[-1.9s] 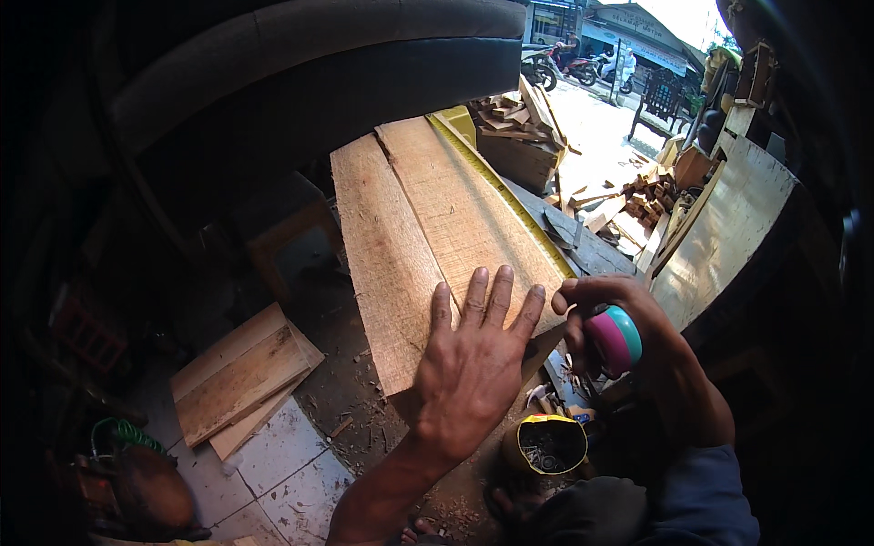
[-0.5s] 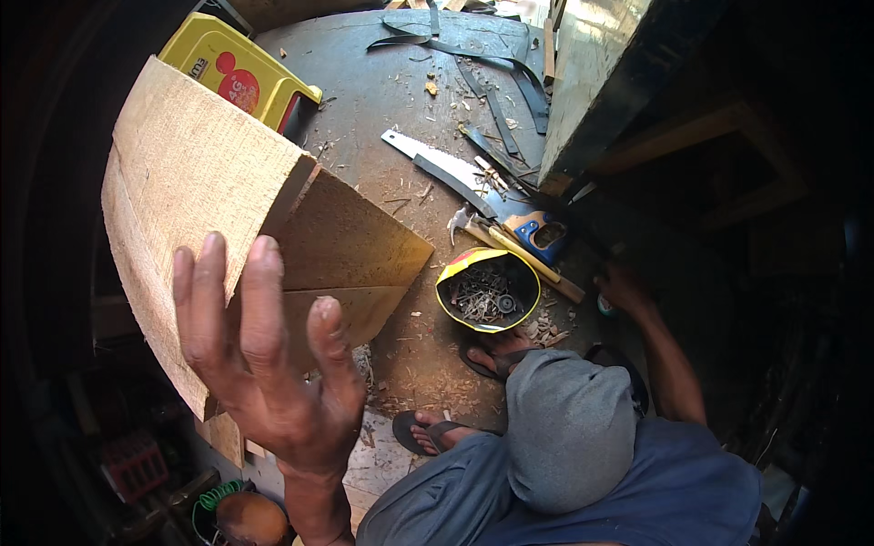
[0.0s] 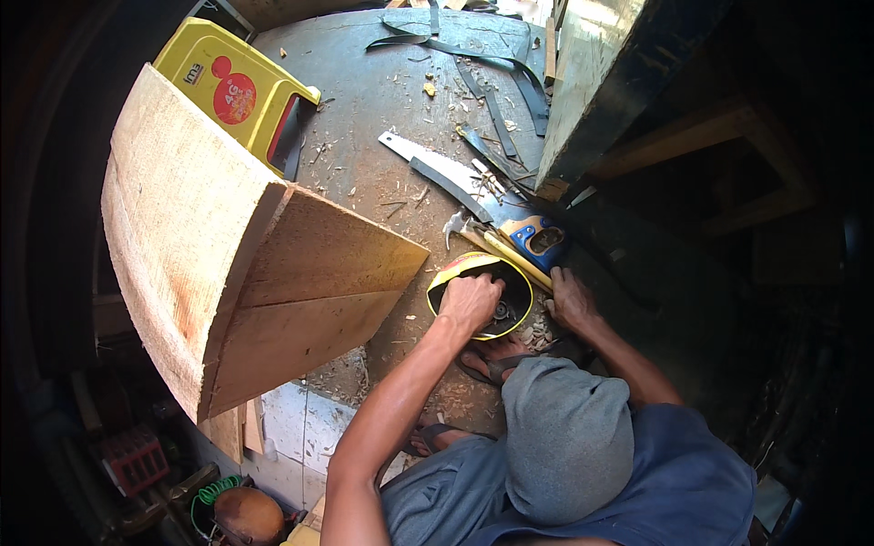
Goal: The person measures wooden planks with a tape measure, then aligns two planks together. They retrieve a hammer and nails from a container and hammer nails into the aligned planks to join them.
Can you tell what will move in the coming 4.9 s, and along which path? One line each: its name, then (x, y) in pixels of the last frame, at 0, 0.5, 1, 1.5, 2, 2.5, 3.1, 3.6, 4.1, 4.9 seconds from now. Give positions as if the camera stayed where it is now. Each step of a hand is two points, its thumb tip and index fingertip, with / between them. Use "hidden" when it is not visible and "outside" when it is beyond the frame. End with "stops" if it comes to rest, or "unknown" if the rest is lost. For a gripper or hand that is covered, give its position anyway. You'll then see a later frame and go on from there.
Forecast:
pink and teal tape measure: (598, 329) (593, 348) (593, 348) (593, 348) (593, 348) hidden hidden hidden hidden hidden
claw hammer with wooden handle: (503, 255) (486, 254) (352, 443) (550, 269) (516, 279) hidden (318, 70) (364, 26) outside (364, 25)
metal nail: hidden hidden hidden hidden hidden hidden (161, 168) (224, 174) (223, 181) (247, 175)
left hand: (491, 296)/(495, 287) (486, 290)/(484, 288) (483, 293)/(479, 298) (489, 291)/(483, 283) (480, 297)/(477, 295) (496, 307)/(485, 297) (226, 160)/(242, 165) (270, 167)/(273, 161) (278, 175)/(280, 168) (299, 181)/(289, 175)
right hand: (550, 298)/(556, 276) (562, 297)/(565, 287) (596, 306)/(590, 301) (573, 316)/(570, 309) (563, 310)/(560, 305) (566, 305)/(552, 275) (512, 269)/(502, 232) (505, 230)/(478, 137) (587, 89)/outside (442, 171)/(401, 57)

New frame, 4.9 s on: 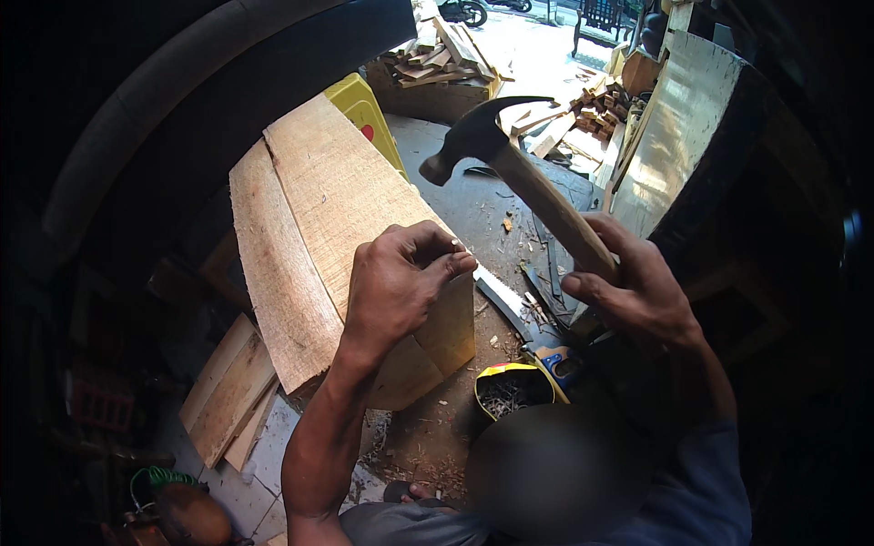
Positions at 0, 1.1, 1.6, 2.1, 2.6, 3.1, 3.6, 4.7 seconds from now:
claw hammer with wooden handle: (535, 194) (486, 217) (519, 291) (545, 264) (525, 224) (607, 142) (556, 187) (508, 150)
left hand: (466, 263)/(455, 256) (449, 305)/(442, 245) (449, 306)/(443, 248) (451, 306)/(445, 247) (452, 303)/(419, 236) (454, 301)/(422, 234) (459, 299)/(423, 233) (471, 278)/(450, 240)
right hand: (560, 284)/(552, 223) (503, 278)/(493, 265) (545, 331)/(526, 323) (562, 316)/(548, 303) (612, 277)/(597, 214) (660, 248)/(651, 179) (578, 255)/(572, 239) (611, 220)/(567, 144)

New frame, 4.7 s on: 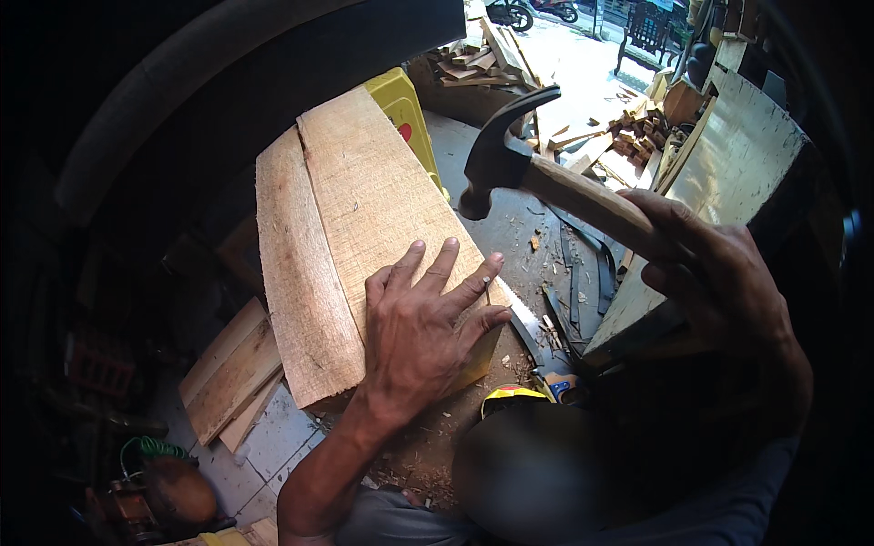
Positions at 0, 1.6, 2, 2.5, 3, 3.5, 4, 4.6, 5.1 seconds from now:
claw hammer with wooden handle: (567, 191) (584, 295) (644, 344) (651, 243) (806, 158) (603, 216) (575, 304) (622, 235) (620, 334)
left hand: (505, 313)/(488, 269) (469, 346)/(451, 248) (479, 337)/(456, 241) stops
right hand: (655, 281)/(629, 198) (656, 351)/(640, 288) (602, 361)/(621, 329) (643, 337)/(652, 279) (719, 302)/(720, 223) (655, 331)/(641, 273) (637, 364)/(628, 314) (641, 343)/(643, 293) (610, 378)/(621, 352)

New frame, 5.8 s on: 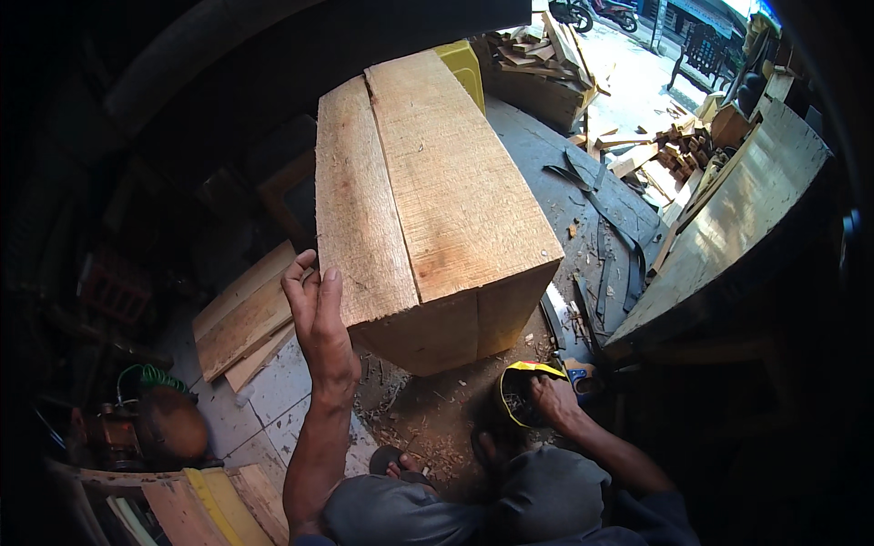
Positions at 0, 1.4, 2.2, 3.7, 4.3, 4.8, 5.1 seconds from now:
claw hammer with wooden handle: hidden (616, 422) (616, 422) hidden (615, 415) (620, 387) (668, 302)
metal nail: hidden hidden hidden (527, 424) (490, 231) (485, 247) (498, 241)
left hand: (321, 274)/(309, 252) (302, 303)/(322, 280) (312, 339)/(322, 288) (510, 444)/(510, 405) (495, 249)/(481, 252) (500, 259)/(493, 253) (509, 256)/(502, 251)
right hand: (534, 392)/(536, 387) (526, 396)/(530, 399) (524, 395)/(527, 399) (518, 429)/(518, 409) (594, 441)/(618, 414) (614, 422)/(626, 402) (651, 373)/(666, 320)

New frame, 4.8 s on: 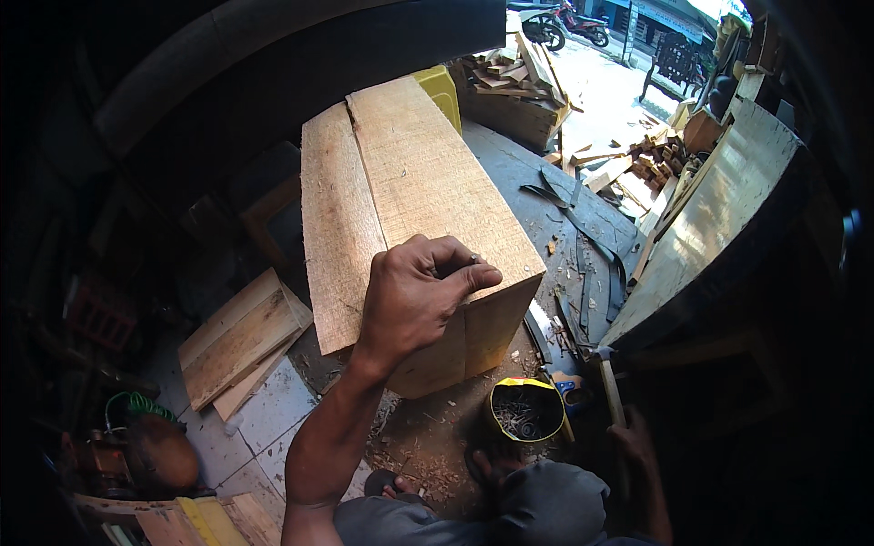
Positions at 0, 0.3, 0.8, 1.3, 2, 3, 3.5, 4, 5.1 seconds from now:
claw hammer with wooden handle: (612, 393) (652, 301) (611, 182) (637, 169) hidden (765, 182) (592, 286) (636, 282) (628, 279)
metal nail: (477, 259) (492, 253) (482, 258) (501, 288) stops
left hand: (489, 273)/(481, 268) (497, 270)/(489, 266) (504, 273)/(490, 267) (427, 241)/(433, 191) (428, 239)/(434, 192) (447, 248)/(455, 190) (452, 242)/(455, 196) (330, 264)/(313, 242) (255, 225)/(267, 219)
right hand: (609, 427)/(619, 408) (642, 371)/(652, 320) (657, 312)/(641, 225) (683, 285)/(682, 205) (735, 242)/(734, 175) (680, 319)/(691, 261) (630, 351)/(632, 306) (645, 310)/(628, 318) (633, 320)/(621, 322)

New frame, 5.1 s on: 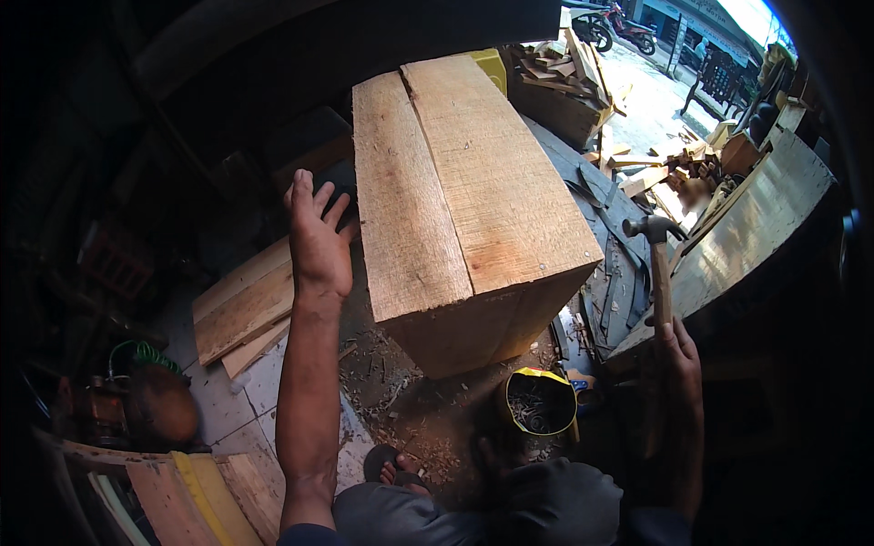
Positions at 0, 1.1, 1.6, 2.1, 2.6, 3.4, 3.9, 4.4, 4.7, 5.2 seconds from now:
claw hammer with wooden handle: (661, 284) (596, 414) (596, 414) (592, 441) (599, 424) (594, 265) (634, 234) (610, 279) (627, 274) (807, 151)
metal nail: hidden hidden hidden (531, 364) (496, 252) (499, 265) (497, 273) stops
left hand: (295, 176)/(305, 175) (481, 405)/(485, 386) (491, 426)/(497, 405) (516, 385)/(529, 351) (509, 269)/(498, 260) (513, 272)/(510, 263) (500, 269)/(501, 244) (482, 234)/(481, 216) (475, 235)/(475, 217) (482, 233)/(484, 215)
right hand: (660, 325)/(648, 327) (545, 406)/(545, 404) (536, 415)/(545, 420) (599, 419)/(610, 414) (582, 449)/(591, 439) (661, 335)/(650, 252) (663, 331)/(660, 250) (684, 357)/(684, 291) (682, 332)/(692, 275) (764, 276)/(755, 244)

